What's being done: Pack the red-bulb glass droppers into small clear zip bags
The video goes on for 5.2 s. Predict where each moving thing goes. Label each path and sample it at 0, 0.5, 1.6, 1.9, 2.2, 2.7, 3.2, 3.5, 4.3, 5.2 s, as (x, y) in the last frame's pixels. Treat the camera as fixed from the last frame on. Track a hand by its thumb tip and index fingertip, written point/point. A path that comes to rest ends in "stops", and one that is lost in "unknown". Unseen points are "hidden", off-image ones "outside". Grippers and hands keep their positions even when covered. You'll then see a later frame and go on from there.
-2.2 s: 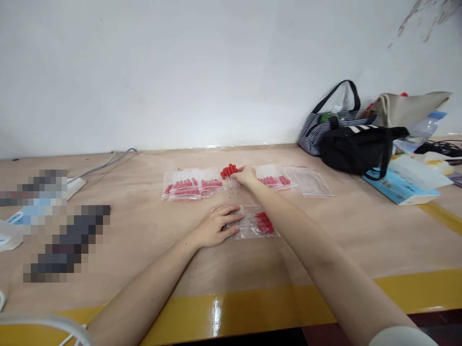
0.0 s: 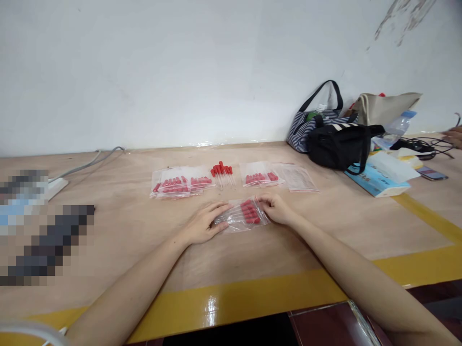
clear zip bag of red droppers: (241, 214) (252, 199) (257, 172) stops
clear zip bag: (297, 177) (297, 177) (295, 176) (292, 176) (230, 199) (234, 221) (234, 216) stops
red-bulb glass dropper: hidden hidden hidden hidden hidden (234, 176) (237, 169) (260, 191) (258, 195) (237, 216)
left hand: (228, 223)/(234, 206) (226, 221)/(227, 197) (226, 221)/(229, 203) (226, 221)/(229, 204) (210, 203)/(208, 184) (229, 227)/(235, 220) (228, 228)/(233, 212) (228, 227)/(232, 212) (228, 226)/(231, 206) (224, 227)/(231, 213)
right hand: (257, 202)/(254, 202) (268, 186)/(269, 189) (292, 181)/(298, 183) (295, 180)/(297, 184) (250, 208)/(249, 208) (232, 178)/(233, 177) (231, 174)/(232, 166) (258, 189)/(266, 171) (259, 190)/(266, 186) (246, 218)/(242, 217)

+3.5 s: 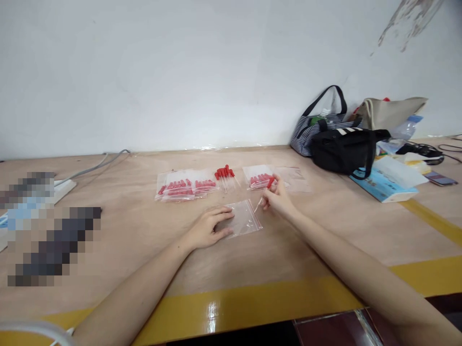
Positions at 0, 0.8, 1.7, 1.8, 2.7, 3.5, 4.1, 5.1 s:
red-bulb glass dropper: (264, 194) (262, 198) (241, 219) (240, 223) stops
red-bulb glass dropper: hidden hidden hidden hidden hidden (271, 198) (268, 202) (236, 217)
left hand: (233, 230)/(237, 215) (232, 229)/(236, 209) (228, 230)/(235, 217) (225, 233)/(232, 220) (221, 234)/(229, 224) (223, 239)/(229, 222) (225, 238)/(228, 217) (225, 229)/(232, 213)
right hand: (263, 193)/(270, 175) (263, 193)/(270, 189) (250, 222)/(247, 221) (251, 222)/(248, 226) unknown

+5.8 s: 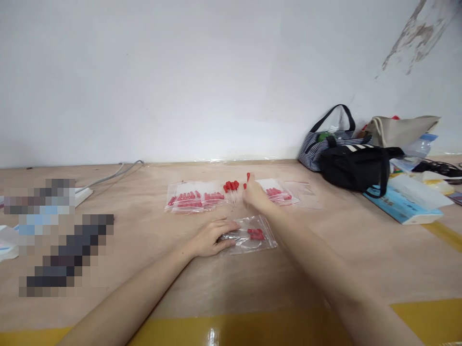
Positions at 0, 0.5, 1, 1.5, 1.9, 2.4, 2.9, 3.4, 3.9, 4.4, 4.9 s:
red-bulb glass dropper: (248, 185) (286, 212) (255, 226) (247, 230) (247, 230) (247, 230) hidden hidden hidden hidden hidden
red-bulb glass dropper: (245, 191) (245, 191) (245, 191) (249, 192) (258, 190) (282, 216) (272, 220) (259, 232) (249, 231) hidden hidden
left hand: (236, 243)/(244, 228) (235, 239)/(232, 231) (235, 242)/(238, 223) (236, 242)/(239, 227) (235, 239)/(233, 231) (235, 239)/(233, 230) (237, 239)/(238, 223) (236, 240)/(246, 226) (236, 239)/(242, 220) (234, 240)/(243, 230) (234, 236)/(243, 227)
right hand: (246, 190)/(249, 178) (282, 208)/(293, 201) (265, 227)/(262, 223) (252, 195)/(250, 192) (255, 191)/(265, 174) (278, 213)/(287, 204) (277, 218)/(276, 213) (265, 233)/(263, 229) (257, 234)/(260, 235) (257, 235)/(258, 232) (260, 236)/(256, 234)

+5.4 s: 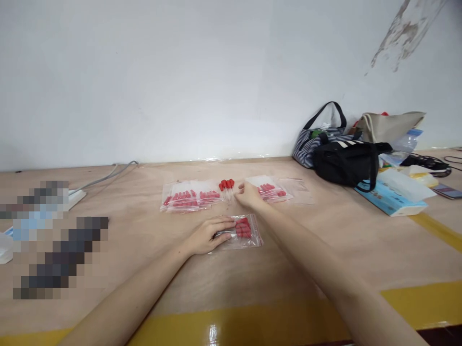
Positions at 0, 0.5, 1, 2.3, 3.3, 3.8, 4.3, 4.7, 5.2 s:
clear zip bag: (237, 233) (237, 232) (237, 231) (237, 232) (237, 233) (263, 189) (268, 185) stops
clear zip bag: (296, 190) (296, 190) (296, 190) (296, 190) (296, 190) (296, 189) (297, 188) (306, 181) (239, 239)
red-bulb glass dropper: (235, 190) (248, 187) (270, 211) (265, 217) (237, 228) hidden hidden hidden hidden
left hand: (230, 236)/(238, 225) (230, 236)/(239, 224) (230, 235)/(238, 223) (229, 231)/(239, 223) (228, 232)/(239, 224) (226, 228)/(232, 211) (226, 230)/(232, 217) (227, 230)/(232, 218) (224, 234)/(235, 227)
right hand: (237, 195)/(238, 190) (245, 190)/(249, 174) (265, 211)/(277, 199) (267, 214)/(268, 208) (253, 219)/(255, 217) (282, 186)/(285, 189) (292, 186)/(293, 193) (305, 182)/(309, 183) (248, 224)/(236, 228)

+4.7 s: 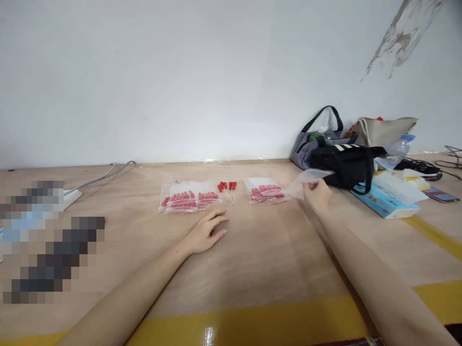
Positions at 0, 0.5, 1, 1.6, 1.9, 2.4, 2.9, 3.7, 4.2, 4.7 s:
clear zip bag: (305, 183) (238, 240) (233, 240) (230, 234) (234, 233) stops
red-bulb glass dropper: hidden hidden (236, 191) (244, 193) (260, 209) (266, 211) (253, 221) (269, 211) stops
left hand: (226, 231)/(231, 220) (223, 235)/(234, 228) (231, 246)/(236, 239) (230, 241)/(236, 225) stops
right hand: (304, 184)/(307, 185) (247, 225)/(235, 230) (234, 192)/(235, 190) (244, 193)/(247, 187) (258, 206)/(266, 189) (264, 208)/(274, 197) (259, 214)/(263, 214) (276, 205)/(280, 205) stops

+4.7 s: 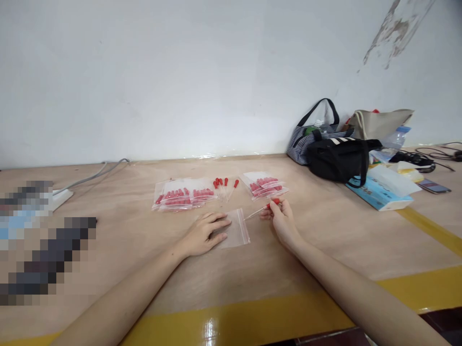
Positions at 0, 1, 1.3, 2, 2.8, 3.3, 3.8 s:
red-bulb glass dropper: (263, 209) (264, 208) (248, 218) (238, 221) (234, 230) stops
clear zip bag of red droppers: hidden hidden hidden hidden hidden (280, 187) (293, 188)
right hand: (270, 200)/(273, 201) (270, 200)/(274, 200) (252, 214)/(257, 213) (246, 223)/(246, 220) (260, 191)/(259, 184) (286, 193)/(285, 195) (262, 185)/(260, 186)

